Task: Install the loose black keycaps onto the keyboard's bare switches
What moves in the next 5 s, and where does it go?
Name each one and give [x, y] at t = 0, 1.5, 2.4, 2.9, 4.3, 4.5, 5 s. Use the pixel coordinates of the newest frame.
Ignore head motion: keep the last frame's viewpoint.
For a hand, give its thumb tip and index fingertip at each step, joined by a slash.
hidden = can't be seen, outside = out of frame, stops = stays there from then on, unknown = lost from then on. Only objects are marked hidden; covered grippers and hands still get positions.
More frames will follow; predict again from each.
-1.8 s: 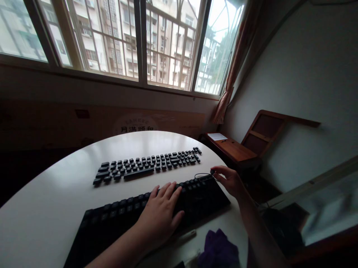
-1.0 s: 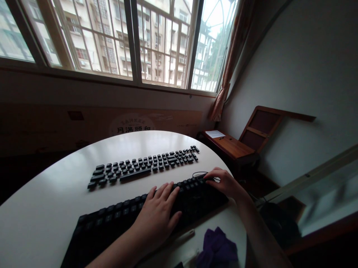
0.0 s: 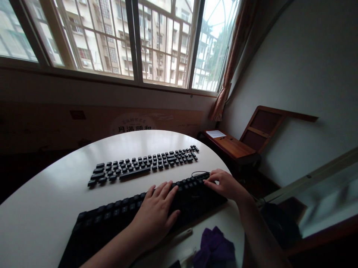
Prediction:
small black keycap: [192, 147] [196, 144] [187, 146] [195, 149] [207, 176] stops
right hand: [205, 183]/[205, 186] [196, 145]/[195, 146] [184, 144]/[185, 143] [196, 151]/[196, 147] [210, 180]/[206, 177] stops

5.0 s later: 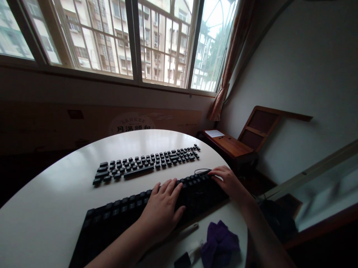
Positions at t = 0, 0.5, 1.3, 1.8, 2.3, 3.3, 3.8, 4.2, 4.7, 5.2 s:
small black keycap: [195, 145] [195, 145] [195, 145] [196, 145] [196, 144] [217, 169] [213, 171] [213, 172] [213, 171] [214, 175]
right hand: [212, 177]/[207, 174] [222, 183]/[211, 172] [220, 165]/[216, 156] [196, 141]/[198, 140] [193, 140]/[195, 138] [217, 169]/[218, 169] [213, 172]/[213, 173] [214, 173]/[214, 175] [214, 173]/[213, 175] [222, 178]/[212, 177]

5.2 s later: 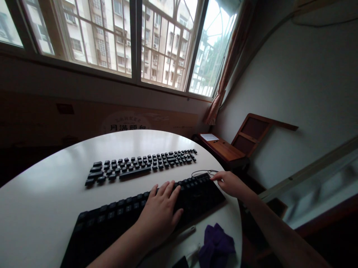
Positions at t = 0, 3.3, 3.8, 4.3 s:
left hand: [181, 210]/[181, 188] [56, 172]/[51, 176] [94, 168]/[93, 164] [104, 157]/[95, 161]

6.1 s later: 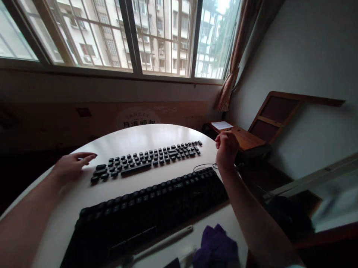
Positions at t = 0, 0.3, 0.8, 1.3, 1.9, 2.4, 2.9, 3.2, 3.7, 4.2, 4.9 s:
wide black keycap: [93, 157] [89, 160] [72, 236] [79, 242] [81, 241] [81, 244] [80, 246] [78, 242] [80, 239] hidden hidden
left hand: [100, 153]/[96, 156] [91, 164]/[92, 161] [66, 240]/[74, 230] [77, 248]/[79, 241] [77, 246]/[84, 238] [76, 248]/[82, 247] [74, 248]/[77, 258] [67, 248]/[75, 246] [72, 241]/[63, 250] [74, 239]/[62, 254] [69, 240]/[60, 257]
right hand: [223, 134]/[220, 141] [205, 146]/[203, 152] [186, 162]/[187, 167] [188, 162]/[188, 164] [187, 162]/[187, 164] [187, 162]/[187, 165] [181, 167]/[182, 170] [164, 179]/[167, 185] [112, 162]/[108, 163] [112, 164]/[112, 162] [107, 158]/[104, 157]

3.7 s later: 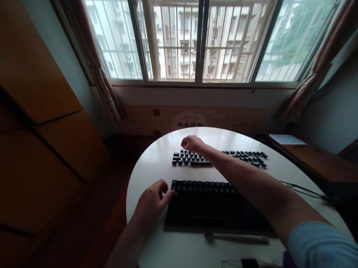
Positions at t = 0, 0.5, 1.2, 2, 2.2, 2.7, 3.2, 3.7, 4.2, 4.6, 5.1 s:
small black keycap: [182, 151] [182, 150] [180, 144] [181, 188] [180, 190] [185, 189] [182, 194] [181, 194] [182, 194] [181, 194] hidden
left hand: [173, 191]/[167, 194] [172, 190]/[166, 196] [171, 190]/[166, 197] [172, 193]/[177, 184] [178, 197]/[179, 190] [180, 197]/[182, 192] [178, 199]/[183, 194] [179, 198]/[182, 195] stops
right hand: [185, 148]/[182, 147] [182, 150]/[181, 148] [180, 144]/[178, 143] [185, 191]/[182, 196] [184, 191]/[181, 190] [192, 187]/[184, 189] [189, 196]/[180, 200] [188, 196]/[179, 199] [188, 196]/[179, 199] [189, 194]/[181, 198] [196, 181]/[188, 183]

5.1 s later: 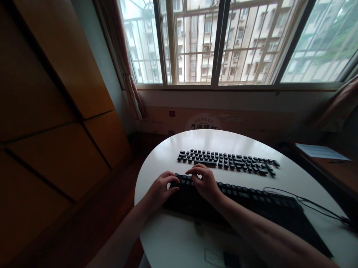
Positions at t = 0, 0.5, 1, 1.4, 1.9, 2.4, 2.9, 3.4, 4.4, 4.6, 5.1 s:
small black keycap: [192, 150] [192, 150] [192, 150] [192, 150] [192, 150] [192, 150] [191, 149] [195, 151] [183, 186] stops
left hand: [178, 187]/[180, 184] [179, 187]/[181, 185] [180, 190]/[183, 184] [181, 191]/[182, 184] [179, 192]/[183, 187] [177, 193]/[181, 186] [177, 193]/[181, 188] [162, 166]/[163, 176] [202, 169]/[194, 173] stops
right hand: [193, 175]/[185, 175] [196, 173]/[189, 174] [195, 173]/[188, 175] [195, 173]/[188, 174] [194, 158]/[188, 156] [191, 146]/[192, 145] [189, 148]/[191, 147] [194, 150]/[193, 151] [184, 187]/[184, 191] stops

